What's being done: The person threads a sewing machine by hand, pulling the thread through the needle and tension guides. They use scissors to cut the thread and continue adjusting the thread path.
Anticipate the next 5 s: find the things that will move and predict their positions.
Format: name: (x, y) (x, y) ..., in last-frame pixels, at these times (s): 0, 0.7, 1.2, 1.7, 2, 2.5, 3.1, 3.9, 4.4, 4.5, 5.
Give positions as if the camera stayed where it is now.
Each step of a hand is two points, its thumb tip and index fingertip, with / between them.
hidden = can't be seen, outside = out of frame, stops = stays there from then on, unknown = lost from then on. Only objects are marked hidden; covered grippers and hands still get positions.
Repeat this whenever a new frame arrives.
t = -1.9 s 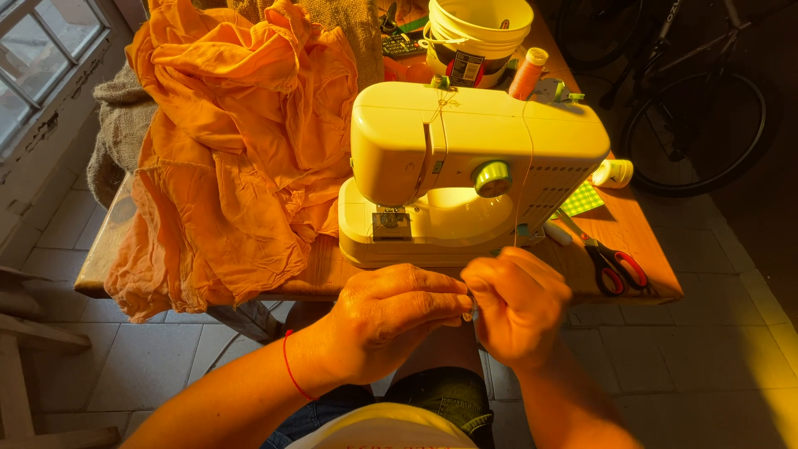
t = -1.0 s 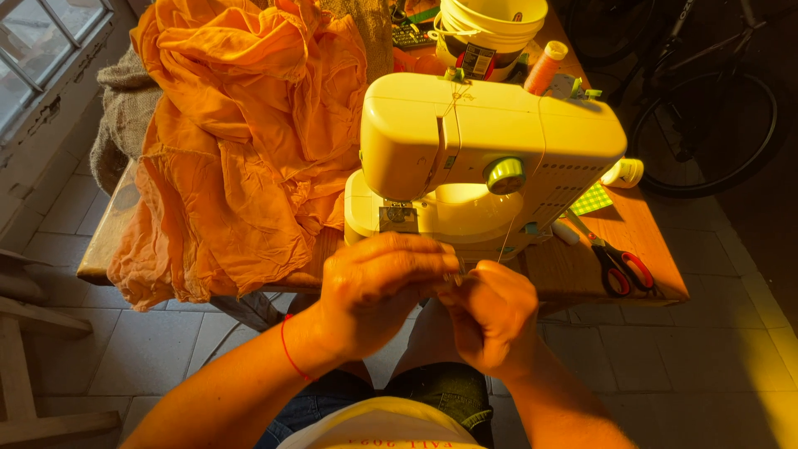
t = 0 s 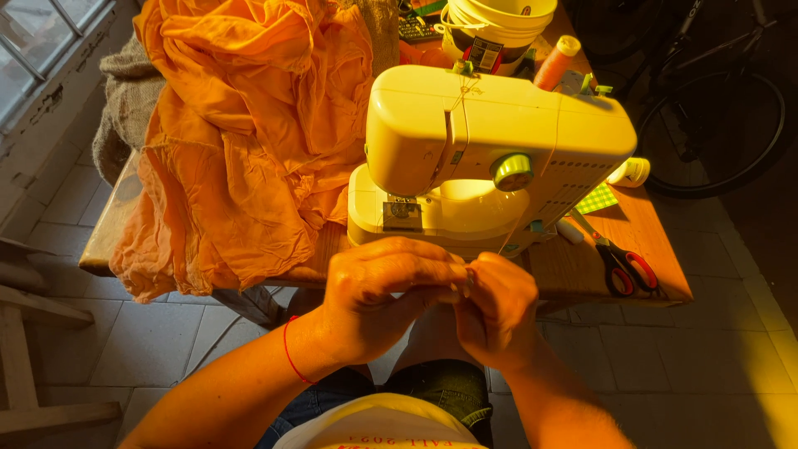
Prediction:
small metal bobbin: (469, 283) (453, 266) (455, 274) (455, 273) (472, 298) (466, 269) (480, 281) (453, 255) (475, 283) (469, 266) (459, 269)
strand of orange thread: (515, 227) (526, 243) (529, 221) (497, 236) (503, 236) (513, 235) (519, 224) (527, 208) (539, 185) (534, 192) (527, 202)
left hand: (457, 287)/(461, 277) (450, 270)/(445, 258) (450, 278)/(443, 263) (449, 274)/(449, 266) (464, 305)/(474, 293) (455, 277)/(465, 270) (465, 286)/(470, 274) (445, 256)/(448, 246) (468, 289)/(473, 282) (456, 272)/(454, 262) (456, 265)/(458, 262)
right hand: (464, 284)/(474, 305) (450, 303)/(447, 296) (450, 278)/(452, 275) (450, 276)/(436, 291) (483, 264)/(482, 259) (477, 273)/(489, 293) (454, 279)/(481, 291) (467, 270)/(458, 282) (484, 254)/(483, 254) (479, 258)/(467, 258) (483, 272)/(470, 270)

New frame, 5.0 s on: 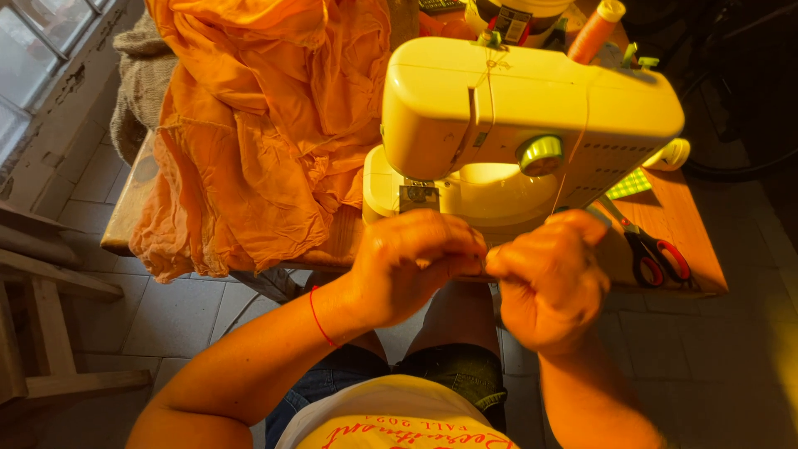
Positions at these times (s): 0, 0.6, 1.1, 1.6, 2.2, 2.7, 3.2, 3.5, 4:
small metal bobbin: (481, 259) (481, 247) (507, 281) (489, 254) (503, 284) (488, 244) (504, 280) (499, 266) (494, 298)
strand of orange thread: (560, 190) (563, 194) (562, 191) (560, 196) (574, 183) (558, 196) (576, 182) (566, 188) (564, 192)
left hand: (478, 255)/(481, 253) (473, 247)/(474, 242) (498, 284)/(502, 277) (480, 254)/(476, 255) (493, 287)/(493, 283) (477, 240)/(480, 241) (496, 292)/(500, 282) (491, 271)/(495, 261) (485, 310)/(490, 296)
right hand: (508, 264)/(493, 262) (493, 273)/(480, 277) (521, 253)/(507, 253) (494, 274)/(477, 287) (509, 255)/(502, 250) (488, 268)/(479, 277) (516, 254)/(506, 248) (519, 239)/(507, 249) (506, 264)/(495, 265)

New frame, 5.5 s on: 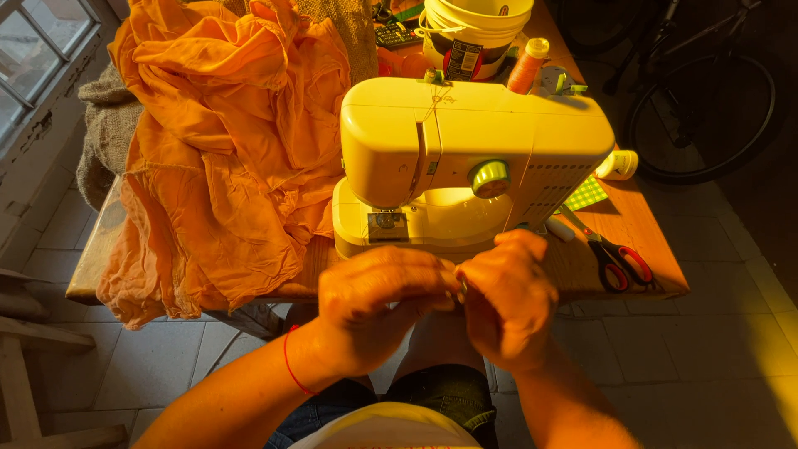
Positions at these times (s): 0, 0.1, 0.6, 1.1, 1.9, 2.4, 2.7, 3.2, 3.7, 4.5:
small metal bobbin: (459, 289) (447, 272) (468, 305) (444, 262) (465, 288) (448, 260) (452, 270) (458, 278) (464, 291) (423, 260)
strand of orange thread: (515, 206) (510, 215) (515, 200) (504, 211) (516, 201) (508, 203) (505, 204) (511, 201) (502, 191) (498, 208)
left hand: (452, 289)/(454, 287) (442, 272)/(440, 268) (464, 316)/(465, 310) (435, 261)/(437, 258) (455, 290)/(459, 284) (429, 255)/(434, 256) (444, 270)/(439, 263) (450, 280)/(452, 270) (456, 296)/(457, 289) (419, 262)/(414, 254)
right hand: (472, 278)/(456, 276) (457, 291)/(447, 304) (477, 269)/(468, 270) (454, 288)/(442, 302) (479, 269)/(466, 272) (452, 279)/(459, 299) (452, 271)/(451, 281) (477, 264)/(466, 274) (472, 275)/(448, 269) (431, 270)/(426, 296)

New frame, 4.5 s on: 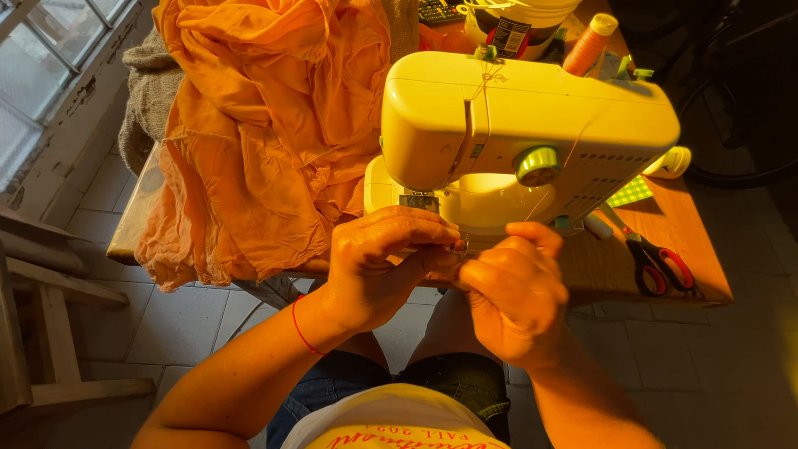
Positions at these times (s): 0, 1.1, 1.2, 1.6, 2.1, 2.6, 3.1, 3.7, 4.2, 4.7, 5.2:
small metal bobbin: (460, 244) (486, 271) (485, 263) (483, 249) (480, 261) (485, 256) (479, 245) (474, 241) (495, 271) (479, 239) (489, 275)
strand of orange thread: (545, 196) (555, 174) (555, 183) (549, 186) (559, 184) (558, 187) (557, 199) (557, 199) (569, 171) (555, 193) (560, 201)
left hand: (455, 246)/(452, 238) (483, 276)/(483, 263) (481, 275)/(479, 262) (473, 250)/(471, 237) (477, 262)/(477, 248) (476, 254)/(474, 257) (468, 246)/(467, 232) (471, 247)/(469, 234) (493, 280)/(488, 265) (470, 244)/(470, 232) (482, 275)/(485, 270)
right hand: (466, 255)/(459, 282) (496, 226)/(487, 249) (489, 235)/(472, 249) (484, 246)/(469, 265) (496, 241)/(484, 261) (488, 252)/(478, 251) (475, 246)/(471, 263) (482, 245)/(467, 285) (496, 229)/(494, 237) (472, 256)/(467, 272) (502, 245)/(492, 269)

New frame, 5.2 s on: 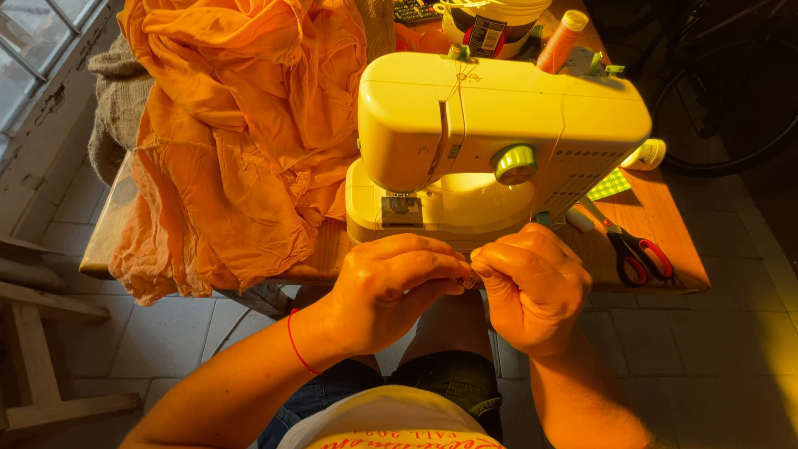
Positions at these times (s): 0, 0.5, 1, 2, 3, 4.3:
small metal bobbin: (471, 276) (479, 281) (451, 241) (452, 251) (458, 246) (460, 244)
left hand: (465, 276)/(467, 271) (476, 283)/(475, 274) (445, 245)/(445, 234) (447, 251)/(445, 246) (447, 246)/(448, 245) (446, 238)/(450, 238)
right hand: (484, 245)/(475, 269) (483, 233)/(472, 254) (458, 258)/(448, 282) (460, 280)/(453, 285) (466, 269)/(459, 284) (457, 268)/(457, 282)

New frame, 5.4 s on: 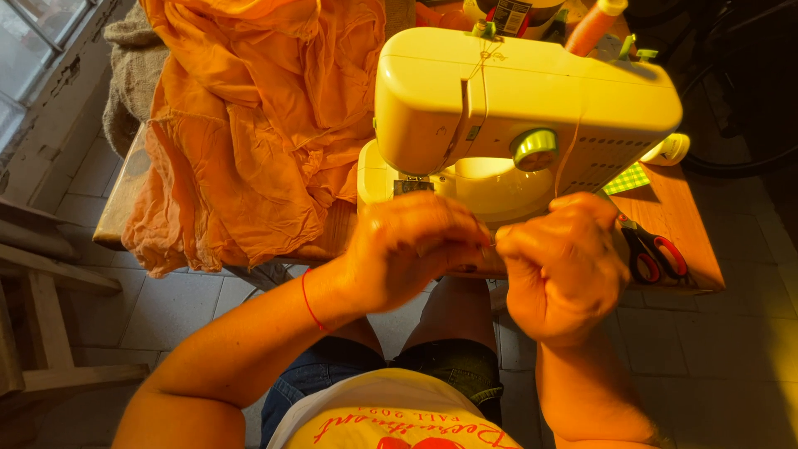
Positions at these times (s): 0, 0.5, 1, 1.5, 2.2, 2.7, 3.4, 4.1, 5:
small metal bobbin: (489, 243) (499, 245) (484, 231) (505, 262) (508, 269) (479, 240) (482, 243) (496, 257) (482, 227)
strand of orange thread: (560, 172) (560, 168) (559, 175) (565, 166) (566, 167) (561, 176) (562, 160) (561, 153) (567, 168)
left hand: (480, 246)/(486, 239) (492, 249)/(485, 239) (477, 227)/(479, 226) (494, 272)/(498, 262) (498, 277)/(504, 266) (474, 243)/(475, 237) (473, 244)/(477, 234) (481, 253)/(489, 248) (472, 223)/(478, 221)
right hand: (512, 234)/(503, 243) (499, 239)/(484, 235) (496, 249)/(485, 263) (514, 236)/(499, 236) (523, 224)/(499, 241) (495, 250)/(481, 268) (502, 231)/(493, 240) (508, 222)/(498, 226) (500, 238)/(486, 257)

